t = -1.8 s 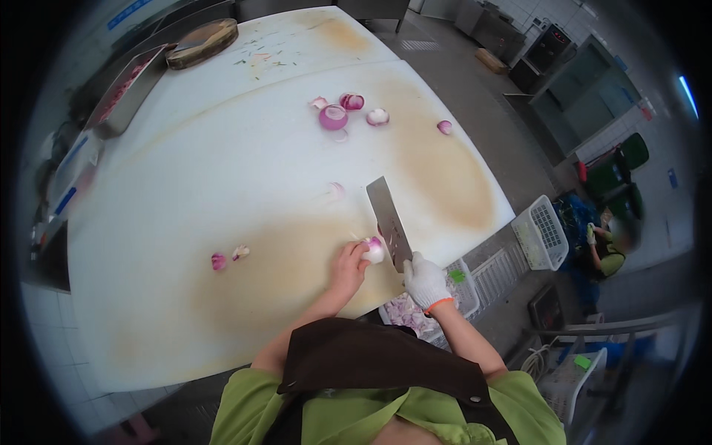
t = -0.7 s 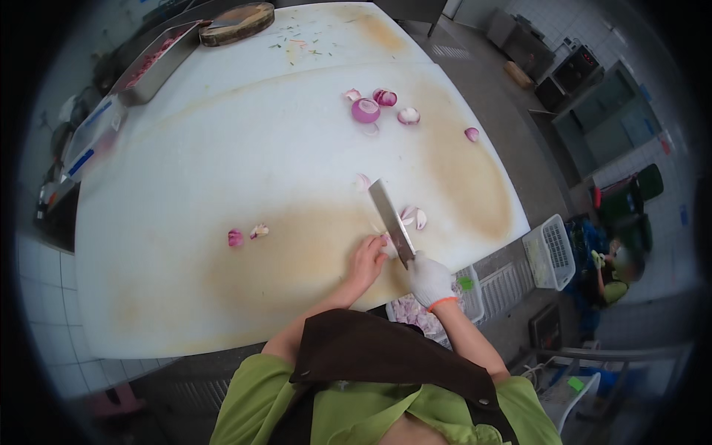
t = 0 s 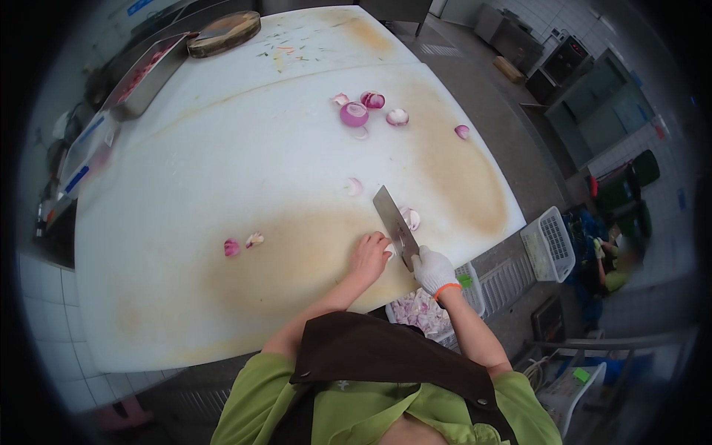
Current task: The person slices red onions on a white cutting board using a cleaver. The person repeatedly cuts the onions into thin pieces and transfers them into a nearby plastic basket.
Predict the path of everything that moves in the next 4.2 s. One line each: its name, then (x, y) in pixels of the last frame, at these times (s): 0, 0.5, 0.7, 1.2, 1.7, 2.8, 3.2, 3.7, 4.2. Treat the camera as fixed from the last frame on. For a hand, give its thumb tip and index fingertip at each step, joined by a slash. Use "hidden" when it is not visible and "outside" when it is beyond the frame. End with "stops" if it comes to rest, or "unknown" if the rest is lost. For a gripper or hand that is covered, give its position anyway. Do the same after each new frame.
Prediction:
steel cleaver: (396, 226) (385, 230) (384, 228) (366, 235) (427, 275) (476, 365) (455, 341) (462, 342) (471, 302)
pale peeled onion half: (389, 250) (389, 250) (389, 250) (398, 236) (445, 255) hidden hidden hidden hidden
left hand: (386, 253)/(388, 242) (379, 250)/(380, 246) (380, 249)/(380, 247) (337, 197)/(332, 188) (445, 229)/(446, 235) (446, 326)/(453, 307) (346, 188)/(342, 178) (412, 257)/(419, 251) (409, 236)/(415, 224)
right hand: (415, 256)/(422, 259) (406, 261)/(414, 262) (404, 263)/(413, 265) (387, 270)/(394, 271) (427, 304)/(431, 306) (478, 399)/(483, 392) (458, 383)/(464, 375) (460, 384)/(467, 376) (465, 348)/(473, 339)

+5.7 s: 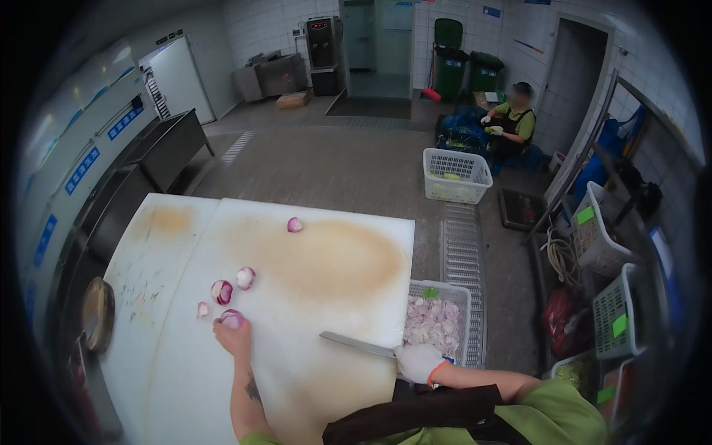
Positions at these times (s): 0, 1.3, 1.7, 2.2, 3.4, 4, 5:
steel cleaver: (358, 344) (304, 360) (327, 368) (315, 363) (308, 384) (303, 387) (308, 381)
large purple onion: (231, 319) (321, 379) (322, 395) (323, 400) stops
left hand: (245, 324)/(219, 318) (337, 379)/(316, 367) (337, 387)/(318, 387) (336, 395)/(319, 390) (339, 395)/(323, 392) (337, 398)/(326, 399) (334, 394)/(328, 394)
right hand: (403, 360)/(405, 358) (343, 359)/(345, 352) (363, 370)/(370, 363) (353, 371)/(362, 364) (347, 383)/(347, 373) (348, 388)/(349, 381) (346, 380)/(352, 371)

